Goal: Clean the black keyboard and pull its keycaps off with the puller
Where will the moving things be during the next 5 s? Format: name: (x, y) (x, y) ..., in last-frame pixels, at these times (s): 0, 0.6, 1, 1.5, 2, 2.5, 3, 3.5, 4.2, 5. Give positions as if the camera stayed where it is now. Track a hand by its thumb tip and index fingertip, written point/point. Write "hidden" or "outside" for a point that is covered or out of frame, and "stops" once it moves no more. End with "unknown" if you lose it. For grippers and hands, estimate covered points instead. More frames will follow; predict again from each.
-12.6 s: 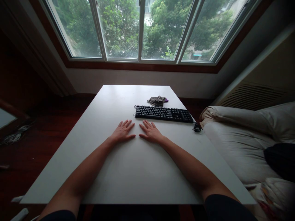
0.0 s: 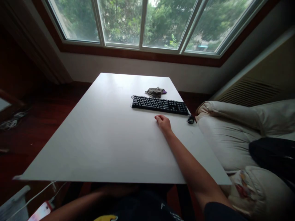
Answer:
black wired keyboard: (159, 105) (159, 105) (159, 104) (154, 105) (130, 103) (117, 102) (114, 101) stops
crumpled gray and purple cloth: (156, 92) (156, 92) (156, 92) (156, 92) (156, 92) (156, 92) (153, 90) (150, 90) (110, 90) (113, 91)
left hand: (140, 187)/(147, 182) (135, 117)/(137, 121) (132, 107)/(132, 104) (130, 105)/(129, 99) (103, 99)/(103, 99) (95, 98)/(90, 95) (119, 105)/(121, 98) (121, 106)/(121, 100) (117, 106)/(119, 99) (116, 105)/(119, 100)
right hand: (158, 116)/(156, 117) (158, 118)/(155, 119) (180, 108)/(181, 107) (178, 108)/(180, 107) (155, 110)/(155, 107) (149, 100)/(147, 97) (153, 95)/(156, 87) (150, 93)/(152, 90) (113, 92)/(112, 87) (143, 115)/(142, 115)

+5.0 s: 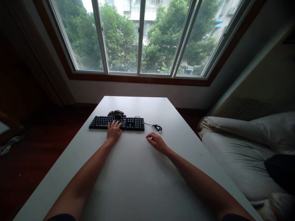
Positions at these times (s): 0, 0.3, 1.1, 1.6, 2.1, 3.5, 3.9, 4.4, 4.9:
left hand: (120, 129)/(123, 123) (129, 134)/(132, 131) (136, 144)/(138, 139) (136, 148)/(137, 141) (139, 149)/(138, 141) (142, 150)/(140, 140) (143, 153)/(141, 141) (141, 151)/(139, 139) (140, 151)/(138, 140)
right hand: (148, 138)/(147, 139) (155, 144)/(153, 142) (156, 146)/(154, 142) (157, 147)/(155, 142) (179, 160)/(174, 154) (147, 154)/(145, 144) (147, 153)/(146, 143) stops

